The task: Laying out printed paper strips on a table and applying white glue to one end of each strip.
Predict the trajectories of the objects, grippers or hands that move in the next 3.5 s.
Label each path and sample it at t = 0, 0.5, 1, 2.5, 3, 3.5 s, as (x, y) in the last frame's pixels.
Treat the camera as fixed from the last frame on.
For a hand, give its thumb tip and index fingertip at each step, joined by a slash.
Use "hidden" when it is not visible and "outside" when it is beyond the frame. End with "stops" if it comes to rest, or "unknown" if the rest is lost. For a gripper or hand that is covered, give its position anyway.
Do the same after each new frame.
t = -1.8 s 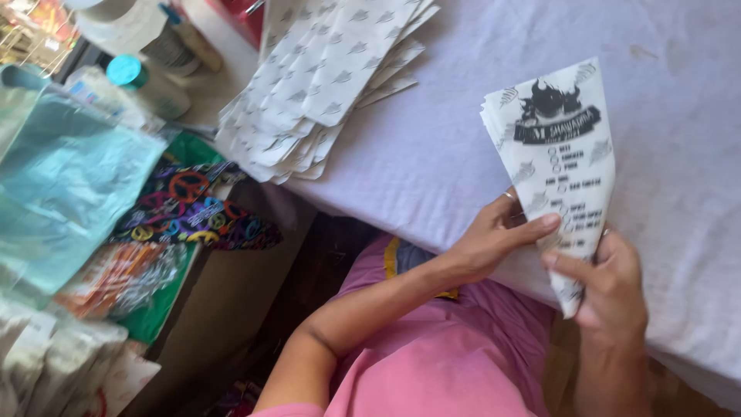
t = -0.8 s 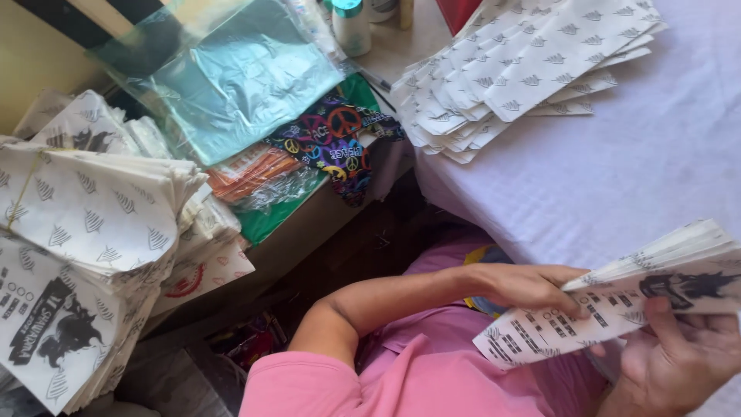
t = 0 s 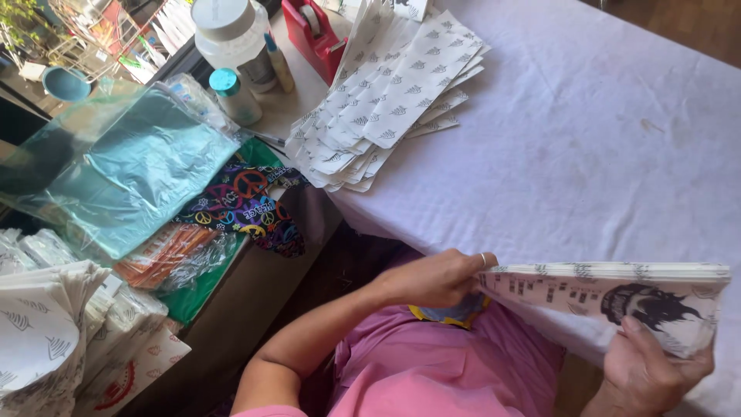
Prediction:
stack of shawarma-logo paper wrappers: (602, 295) (569, 272) (571, 269) (518, 308) (522, 317) (515, 311)
left hand: (470, 285)/(488, 277) (458, 237)/(488, 228) (471, 229)/(494, 217) (461, 317)/(482, 317) (462, 322)/(472, 323) (461, 319)/(473, 319)
right hand: (628, 320)/(702, 297) (590, 292)/(614, 282) (593, 287)/(623, 278) unknown

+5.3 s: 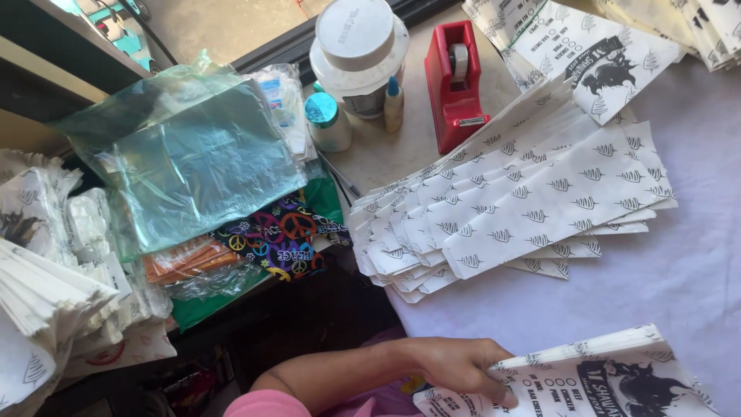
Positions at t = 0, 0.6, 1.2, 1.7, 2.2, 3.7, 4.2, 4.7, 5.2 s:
stack of shawarma-logo paper wrappers: (567, 382) (569, 389) (560, 389) (547, 388) (550, 395) outside (516, 394) (466, 382) (458, 381)
left hand: (511, 404)/(524, 401) (517, 404)/(527, 400) (530, 414)/(530, 410) (526, 416)/(531, 411) outside/(536, 412) outside outside (422, 406)/(433, 402) (408, 404)/(423, 404)

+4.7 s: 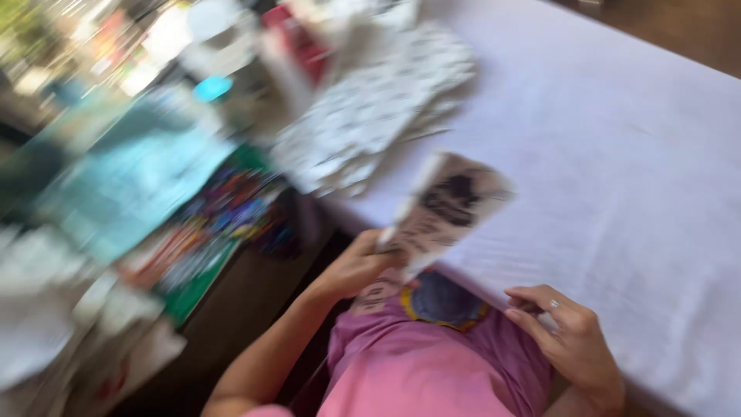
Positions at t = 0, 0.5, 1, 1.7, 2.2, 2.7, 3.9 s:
stack of shawarma-logo paper wrappers: (428, 226) (424, 223) (423, 233) (469, 284) (465, 299) (487, 330) (502, 317)
left hand: (408, 263)/(415, 258) (397, 267)/(408, 262) (396, 273)/(406, 268) (440, 307)/(441, 318) (431, 303)/(435, 312) (458, 297)/(480, 287) (458, 306)/(490, 301)
right hand: (511, 316)/(508, 295) (455, 294)/(445, 273) (478, 247)/(478, 238) (554, 275)/(553, 281) (602, 296)/(596, 300) (619, 331)/(589, 309) (598, 343)/(605, 296)

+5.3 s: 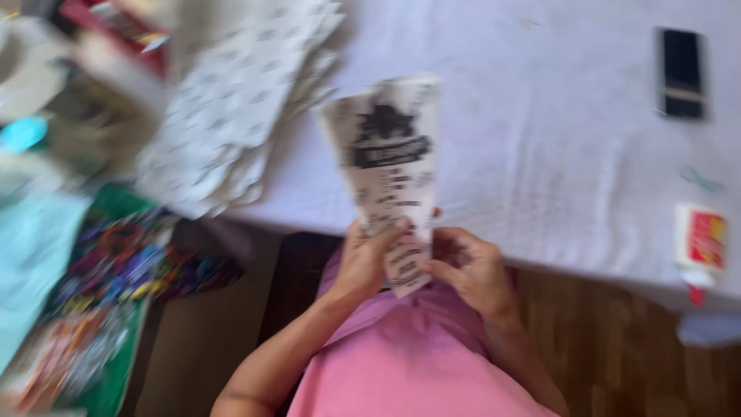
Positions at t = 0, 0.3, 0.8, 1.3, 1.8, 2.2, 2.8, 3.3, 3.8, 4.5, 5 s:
stack of shawarma-logo paper wrappers: (390, 180) (410, 166) (544, 66) (548, 26) stops
black smartphone with silver edge: (681, 73) (681, 73) (681, 73) (681, 73) (682, 72) (625, 27) (598, 37) (615, 73) stops
leaf-print tapered paper strip: hidden hidden hidden hidden hidden hidden (386, 84) (474, 146) (511, 150) (512, 157) (512, 146)
leaf-print tapered paper strip: hidden hidden hidden hidden hidden hidden (332, 77) (416, 127) (399, 134) stops
left hand: (422, 216)/(418, 211) (425, 208)/(427, 191) (361, 136)/(348, 105) (312, 104)/(247, 49) (280, 101)/(268, 63) (271, 89)/(267, 70) (413, 164)/(375, 116) (411, 190)/(423, 156) (466, 237)/(473, 222) (492, 245)/(489, 237) (496, 235)/(493, 233)
right hand: (418, 266)/(426, 235) (437, 250)/(446, 240) (576, 128)/(591, 109) (602, 49)/(625, 23) (656, 85)/(710, 57) (599, 57)/(643, 27) (560, 98)/(583, 61) (453, 230)/(453, 200) (484, 240)/(490, 227) (493, 248)/(503, 239) (501, 238)/(508, 241)

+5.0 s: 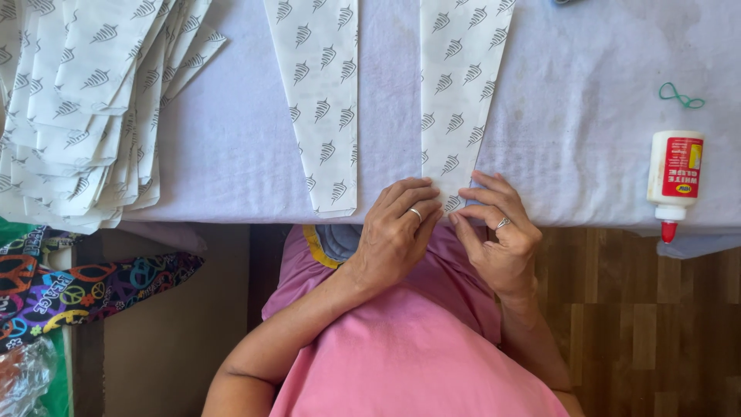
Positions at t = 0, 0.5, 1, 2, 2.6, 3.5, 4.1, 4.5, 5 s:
leaf-print tapered paper strip: (457, 93) (456, 107) (583, 119) (637, 110) stops
leaf-print tapered paper strip: (321, 98) (321, 98) (319, 90) (442, 105) (442, 106) (575, 102) (570, 109) stops
leaf-print tapered paper strip: hidden hidden hidden hidden hidden (133, 0) (407, 63) (456, 88) (487, 100)
left hand: (443, 208)/(440, 206) (434, 207)/(444, 204) (338, 187)/(351, 162) (427, 219)/(425, 215) (420, 207)/(423, 201) (178, 114)/(119, 89) (409, 191)/(423, 159) (481, 208)/(489, 184) (499, 220)/(502, 198)
right hand: (449, 210)/(457, 212) (473, 203)/(466, 196) (543, 217)/(549, 195) (439, 219)/(444, 216) (447, 209)/(450, 207) (551, 202)/(570, 177) (549, 207)/(564, 182) (562, 205)/(579, 181) (554, 207)/(575, 184)

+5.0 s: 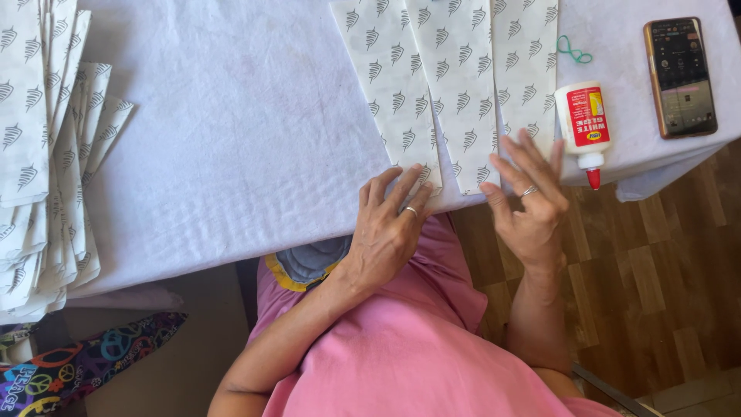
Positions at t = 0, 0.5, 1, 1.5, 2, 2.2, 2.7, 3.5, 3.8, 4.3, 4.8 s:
leaf-print tapered paper strip: (393, 98) (399, 108) (400, 104) (410, 107) stops
leaf-print tapered paper strip: hidden hidden hidden hidden hidden hidden (108, 88) (328, 109) (336, 114) (333, 113) (340, 112)
loose pile of leaf-print paper strips: (46, 162) (46, 162) (46, 162) (46, 162) (46, 162) (46, 162) (32, 159) (101, 157) stops
left hand: (431, 207)/(428, 186) (430, 210)/(425, 200) (425, 198)/(425, 190) (419, 201)/(430, 182) (422, 201)/(433, 185) (275, 165)/(278, 144) (134, 164)/(79, 134) (322, 185)/(277, 147) (364, 223)/(358, 212) (362, 211)/(357, 207) (358, 217)/(374, 191)
right hand: (476, 182)/(488, 156) (432, 207)/(435, 198) (435, 192)/(441, 191) (475, 179)/(474, 162) (496, 174)/(504, 152) (511, 175)/(517, 158) (503, 168)/(508, 155) (365, 228)/(360, 195) (366, 223)/(365, 204) (366, 212)/(374, 208) (429, 192)/(422, 177)

